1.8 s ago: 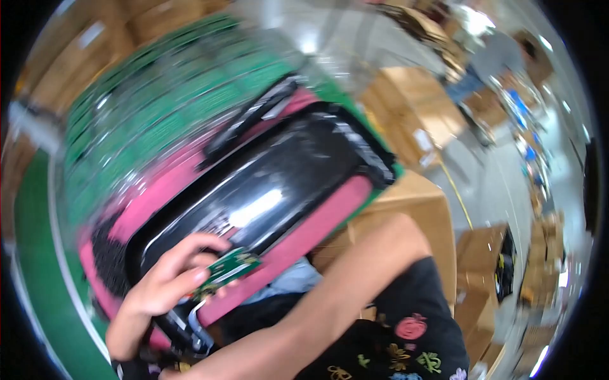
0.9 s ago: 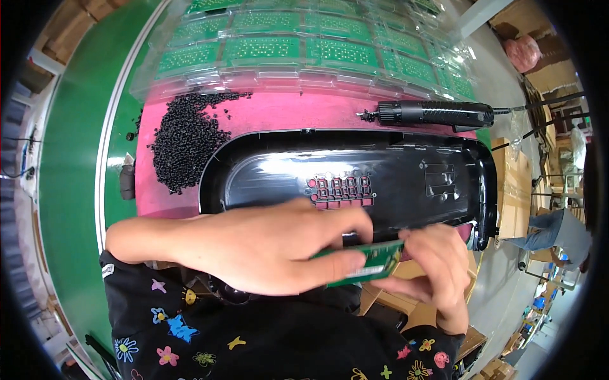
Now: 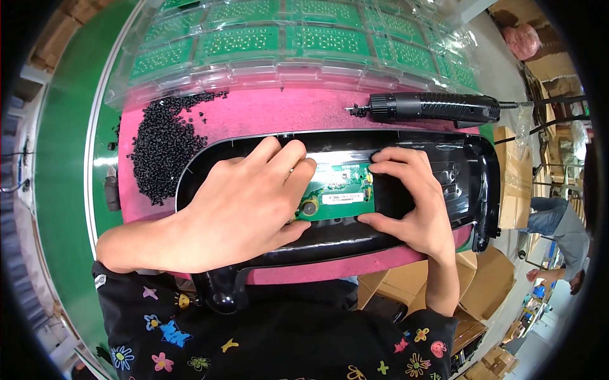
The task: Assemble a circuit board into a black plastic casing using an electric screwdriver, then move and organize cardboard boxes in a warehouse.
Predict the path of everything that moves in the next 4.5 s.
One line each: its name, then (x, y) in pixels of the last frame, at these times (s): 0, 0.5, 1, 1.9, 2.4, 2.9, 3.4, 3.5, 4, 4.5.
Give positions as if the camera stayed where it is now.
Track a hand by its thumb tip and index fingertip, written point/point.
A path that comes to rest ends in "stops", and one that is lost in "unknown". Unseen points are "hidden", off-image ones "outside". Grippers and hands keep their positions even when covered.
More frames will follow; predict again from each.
green circuit board: (335, 191) (341, 186) (353, 201) (367, 231) stops
black electric screwdriver: (430, 107) (430, 107) (430, 107) (410, 84) (415, 43) (329, 19) (346, 13) (374, 14) (384, 49) (388, 73)
left hand: (292, 222)/(304, 168) (282, 218)/(305, 164) (297, 215)/(313, 164) (172, 131)/(173, 112) (172, 123)/(169, 115) (167, 108)/(161, 105) (179, 110)/(178, 107) (187, 115)/(184, 113) (237, 171)/(231, 169) (233, 178)/(238, 165)
right hand: (372, 215)/(381, 170) (358, 215)/(375, 167) (342, 205)/(359, 154) (459, 98)/(473, 81) (443, 37)/(523, 37) (334, 36)/outside (354, 36)/outside (393, 31)/outside unknown

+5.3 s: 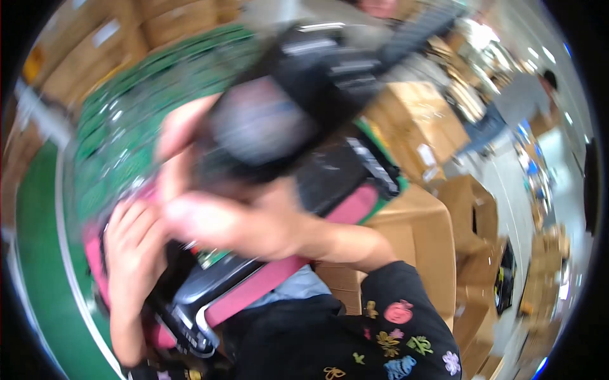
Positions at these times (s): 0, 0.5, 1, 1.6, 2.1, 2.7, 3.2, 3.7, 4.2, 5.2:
black plastic casing: (252, 258) (252, 258) (252, 258) (252, 258) (252, 258) (252, 258) (230, 258) (222, 262) (230, 260) (223, 261)
black electric screwdriver: (252, 142) (253, 165) (239, 166) (243, 155) (146, 185) (203, 128) (192, 181) (172, 213) (172, 224) (203, 222)
left hand: (166, 233)/(165, 224) (198, 249)/(188, 242) (207, 256)/(203, 248) (202, 253)/(200, 249) (162, 240)/(161, 240) (177, 242)/(172, 236) (158, 225)/(155, 219) (160, 217)/(152, 215) (182, 237)/(172, 231) (183, 240)/(179, 233)
right hand: (171, 205)/(168, 141) (248, 152)/(239, 120) (223, 170)/(222, 145) (203, 187)/(200, 155) (133, 237)/(127, 188) (147, 162)/(161, 154) (182, 160)/(169, 153) (159, 224)/(165, 195) (161, 225)/(159, 189) (205, 199)/(188, 176)

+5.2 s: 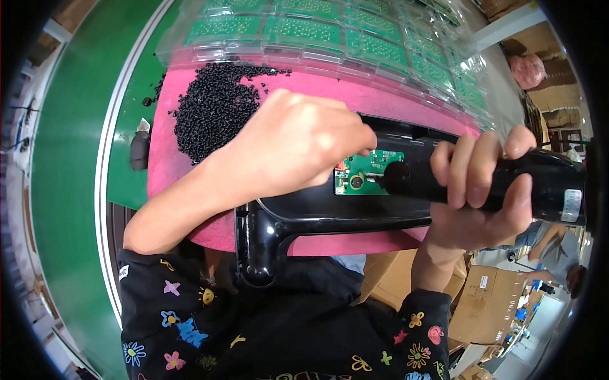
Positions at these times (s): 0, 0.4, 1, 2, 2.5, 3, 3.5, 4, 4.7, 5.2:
black plastic casing: (357, 197) (354, 198) (345, 199) (370, 194) (370, 194) (388, 186) (391, 133) (18, 142) (46, 217) (46, 217)
green circuit board: (367, 173) (367, 173) (367, 173) (367, 173) (367, 173) (367, 173) (341, 173) (16, 150) (49, 224) (49, 224)
black electric screwdriver: (485, 182) (472, 186) (473, 198) (502, 214) (494, 196) (449, 120) (450, 117) stops
black plastic casing: (415, 330) (415, 330) (415, 330) (415, 330) (415, 330) (415, 330) (415, 330) (415, 330) (417, 267) (411, 208)
left hand: (348, 149)/(354, 140) (357, 134)/(342, 133) (357, 143)/(351, 133) (351, 192)/(369, 149) (338, 188)/(359, 152) (321, 124)/(323, 104) (261, 116)/(260, 98) (22, 226)/(21, 201) (64, 162)/(46, 153) (371, 173)/(400, 144)
right hand: (535, 187)/(519, 148) (481, 194)/(468, 148) (432, 244)/(436, 176) (521, 229)/(520, 181) (491, 195)/(490, 160) (492, 107)/(482, 105) (435, 277)/(450, 283) (361, 253)/(360, 251) (368, 182)/(371, 180) (372, 266)/(372, 261)

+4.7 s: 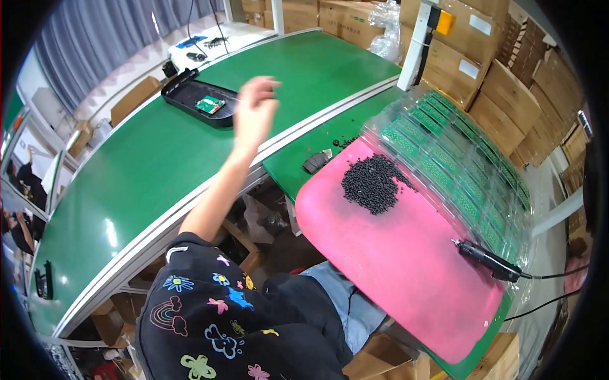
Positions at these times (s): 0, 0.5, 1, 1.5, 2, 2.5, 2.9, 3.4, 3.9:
black plastic casing: (385, 370) (422, 324) (412, 289) (416, 281) (421, 273) stops
green circuit board: hidden hidden hidden (425, 107) (459, 201) (425, 275) (430, 259) stops
left hand: (271, 106)/(266, 88) (423, 258)/(447, 249) (409, 213)/(420, 210) (417, 214)/(429, 208) (422, 199)/(451, 177) (397, 261)/(425, 248) (400, 255)/(426, 235) stops
right hand: (400, 299)/(402, 300) (383, 330)/(383, 329) (452, 177)/(459, 163) (431, 137)/(435, 119) (479, 218)/(484, 203) (431, 316)/(451, 291) (434, 297)/(453, 273) stops

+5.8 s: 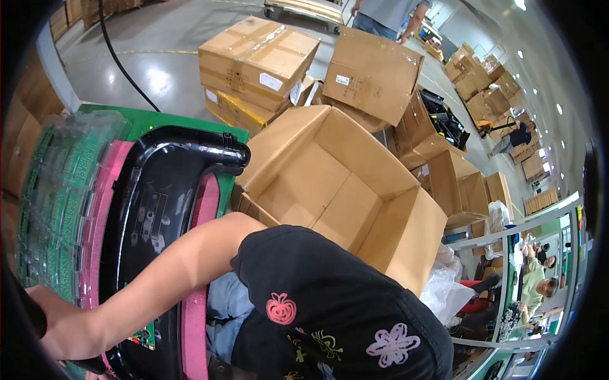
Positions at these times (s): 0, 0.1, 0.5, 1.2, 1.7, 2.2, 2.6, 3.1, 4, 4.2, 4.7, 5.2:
black electric screwdriver: hidden hidden (46, 315) (71, 310) (67, 301) (77, 350) (75, 346) (78, 293) (78, 317) (87, 353) (90, 375) (84, 350)
black plastic casing: (150, 242) (150, 242) (150, 242) (150, 242) (150, 242) (150, 242) (150, 242) (150, 242) (150, 242) (150, 242) (150, 242) (172, 311)
left hand: (96, 371)/(91, 366) (96, 376)/(92, 367) (107, 369)/(105, 366) (125, 366)/(113, 364) (134, 362)/(123, 362) (127, 354)/(114, 347) (136, 351)/(121, 344) (148, 352)/(134, 344) (147, 350)/(138, 337) (143, 347)/(127, 337) (135, 355)/(120, 349) (116, 350)/(110, 349)

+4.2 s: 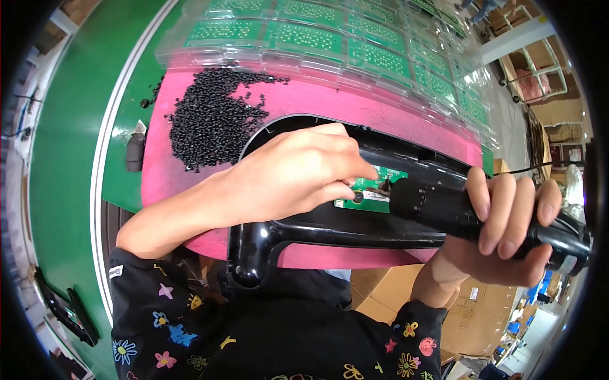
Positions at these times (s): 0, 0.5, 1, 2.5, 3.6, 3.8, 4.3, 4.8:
black electric screwdriver: (490, 220) (474, 211) (465, 182) (519, 205) (496, 212) (481, 214) (479, 228) (455, 225)
left hand: (343, 190)/(364, 174) (345, 186)/(363, 169) (339, 146)/(345, 138) (322, 179)/(315, 166) (330, 159)/(308, 163) (339, 165)/(327, 160) (331, 187)/(330, 174) (331, 193)/(327, 181)
right hand: (543, 259)/(547, 212) (535, 268)/(543, 203) (478, 199)/(482, 141) (504, 224)/(506, 185) (458, 221)/(460, 180) (462, 232)/(466, 185) (432, 254)/(440, 199) (372, 249)/(395, 207)

